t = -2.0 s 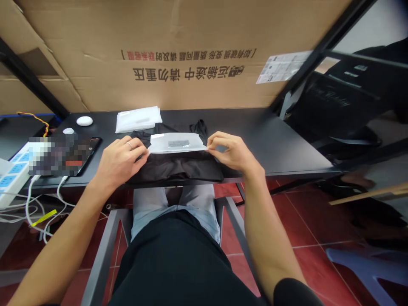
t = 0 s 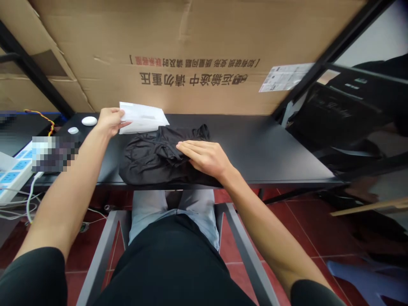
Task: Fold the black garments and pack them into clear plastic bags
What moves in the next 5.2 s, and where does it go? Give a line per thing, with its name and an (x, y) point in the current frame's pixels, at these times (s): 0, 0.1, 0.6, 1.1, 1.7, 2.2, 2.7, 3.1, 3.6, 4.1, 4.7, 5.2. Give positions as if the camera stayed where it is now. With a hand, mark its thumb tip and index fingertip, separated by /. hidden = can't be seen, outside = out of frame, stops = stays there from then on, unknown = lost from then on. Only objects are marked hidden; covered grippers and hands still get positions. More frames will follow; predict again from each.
black garment: (176, 153) (178, 152) (193, 144) (203, 146) (181, 149) (181, 150) (165, 149) (170, 147) (174, 162) (180, 155) stops
right hand: (190, 153)/(173, 148) (194, 153)/(178, 148) (212, 139)/(198, 134) (221, 147)/(212, 145) (205, 154)/(205, 157) (203, 155)/(204, 157) (204, 150)/(205, 152) (207, 142)/(205, 141) (219, 180)/(218, 182) (207, 153)/(201, 151) (203, 118)/(205, 118) (202, 152)/(198, 145)

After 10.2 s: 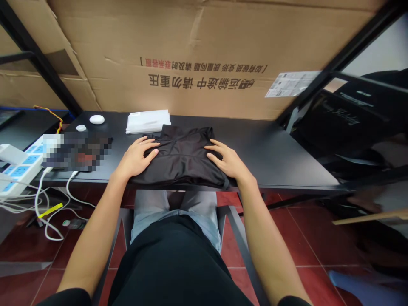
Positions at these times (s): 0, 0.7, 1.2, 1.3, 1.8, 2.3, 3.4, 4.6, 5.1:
black garment: (182, 156) (182, 156) (182, 156) (182, 156) (180, 155) (180, 156) (181, 157) (169, 149) (175, 146)
left hand: (157, 149)/(160, 144) (157, 150)/(160, 144) (157, 150)/(159, 144) (157, 150)/(160, 144) (168, 127)/(170, 120) (162, 138)/(166, 137) (142, 151)/(142, 151) (128, 148)/(136, 144) (165, 133)/(177, 131)
right hand: (208, 154)/(203, 148) (208, 154)/(203, 148) (208, 154)/(203, 148) (208, 154)/(203, 148) (205, 129)/(204, 122) (213, 141)/(205, 135) (221, 154)/(224, 157) (174, 163)/(161, 153) (187, 159)/(172, 151)

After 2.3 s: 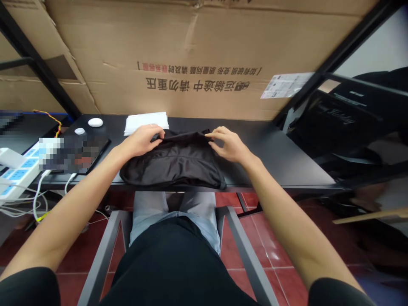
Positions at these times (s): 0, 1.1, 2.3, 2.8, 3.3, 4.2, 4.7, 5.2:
black garment: (178, 158) (178, 159) (166, 151) (172, 148) (178, 153) (206, 150) (199, 150) (196, 151)
left hand: (160, 140)/(163, 140) (139, 153)/(139, 153) (126, 150)/(134, 147) (161, 135)/(173, 134) (169, 158)/(168, 143) (202, 149)/(204, 147) (198, 149)/(185, 153) (194, 139)/(190, 141)
right hand: (209, 142)/(202, 137) (217, 155)/(221, 158) (172, 164)/(159, 155) (184, 160)/(170, 153) (192, 160)/(183, 158) (215, 153)/(207, 145) (213, 162)/(206, 156) (203, 160)/(196, 147)

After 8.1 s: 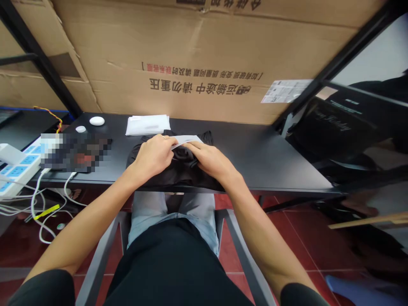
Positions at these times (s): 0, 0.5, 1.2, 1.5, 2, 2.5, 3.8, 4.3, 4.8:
frosted plastic bag: (184, 140) (185, 142) (188, 149) (190, 149) (180, 150) (186, 151) (227, 126) (236, 126) (236, 126)
black garment: (177, 174) (177, 174) (177, 174) (177, 174) (177, 174) (177, 174) (177, 174) (183, 160) (185, 159)
left hand: (168, 149)/(176, 144) (175, 149)/(178, 149) (167, 158)/(161, 168) (167, 161)/(159, 168) (158, 156)/(154, 162) (166, 151)/(161, 158) (173, 167)/(173, 155) (167, 131)/(167, 127) (163, 134)/(166, 132)
right hand: (199, 156)/(178, 146) (182, 159)/(178, 150) (171, 164)/(171, 161) (166, 162)/(170, 166) (189, 158)/(191, 163) (197, 162)/(191, 145) (235, 138)/(228, 123) (202, 132)/(202, 132) (211, 133)/(207, 133)

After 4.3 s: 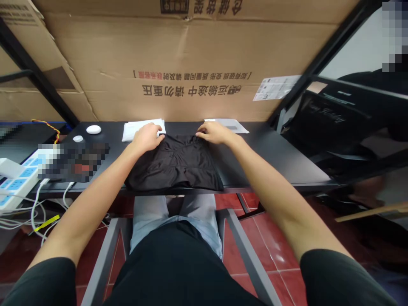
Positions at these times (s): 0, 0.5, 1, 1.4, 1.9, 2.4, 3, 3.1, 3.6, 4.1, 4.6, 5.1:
black garment: (177, 162) (177, 162) (179, 165) (179, 166) (177, 155) (174, 156) (168, 155) (172, 155) (181, 156) (179, 150) (184, 160) (181, 156)
left hand: (163, 135)/(162, 131) (158, 138)/(161, 136) (161, 167)/(162, 164) (146, 191)/(153, 180) (141, 146)/(141, 143) (132, 162)/(134, 153) (139, 143)/(146, 139) (152, 140)/(161, 137) (171, 156)/(169, 149) (168, 151)/(167, 150) (171, 156)/(170, 150) (102, 143)/(80, 142)
right hand: (197, 133)/(197, 134) (205, 135)/(201, 134) (207, 164)/(203, 163) (214, 189)/(208, 181) (210, 145)/(213, 147) (199, 151)/(192, 150) (173, 169)/(161, 164) (183, 163)/(169, 158) (194, 163)/(182, 165) (187, 168)/(172, 165) (201, 167)/(187, 157) (199, 169)/(186, 158)

